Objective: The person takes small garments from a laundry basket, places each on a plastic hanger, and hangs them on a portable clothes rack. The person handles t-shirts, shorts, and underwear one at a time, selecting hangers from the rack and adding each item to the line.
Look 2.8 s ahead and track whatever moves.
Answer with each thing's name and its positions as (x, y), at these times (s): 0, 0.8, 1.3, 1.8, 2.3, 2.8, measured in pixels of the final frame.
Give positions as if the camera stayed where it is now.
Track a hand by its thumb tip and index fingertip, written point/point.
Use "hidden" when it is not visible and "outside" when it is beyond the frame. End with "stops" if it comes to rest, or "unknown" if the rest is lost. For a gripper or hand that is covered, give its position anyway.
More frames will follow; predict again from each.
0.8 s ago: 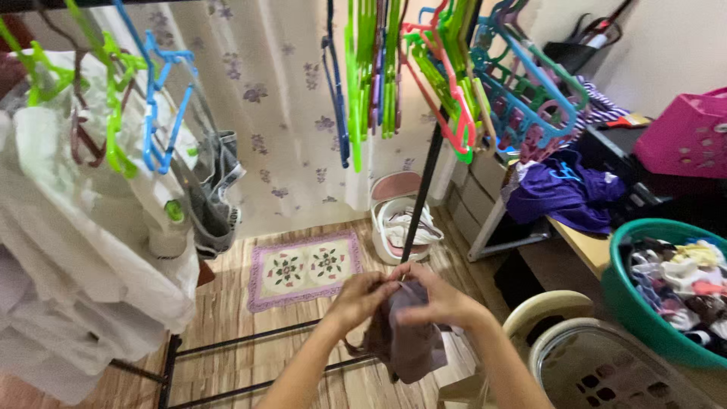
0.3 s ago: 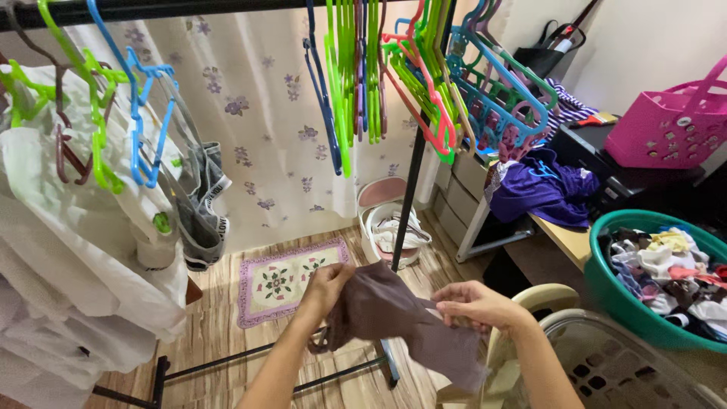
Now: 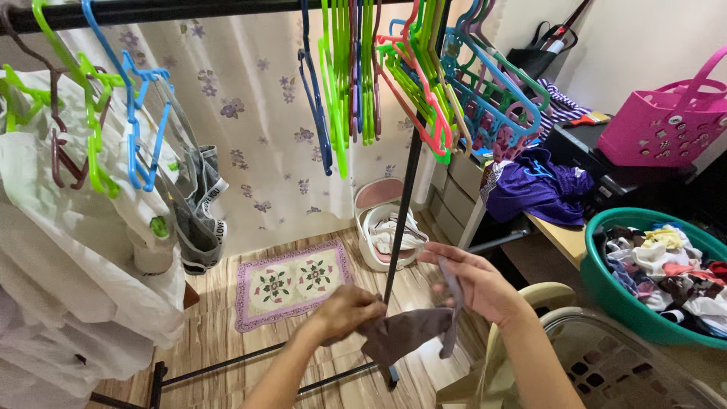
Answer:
mauve bra: (409, 332) (374, 268) (377, 264) (339, 247) (374, 400) outside
dusty pink plastic hanger: (377, 70) (377, 70) (373, 70) (396, 71) (417, 310) (463, 367)
left hand: (381, 309)/(376, 317) (306, 215)/(304, 189) (316, 215)/(323, 181) (283, 229)/(285, 195) (326, 282)/(336, 243) (414, 324)/(424, 297)
right hand: (450, 264)/(429, 248) (450, 220)/(431, 186) (377, 87)/(381, 99) (403, 102)/(408, 101) (481, 338)/(468, 329) (537, 386)/(522, 369)

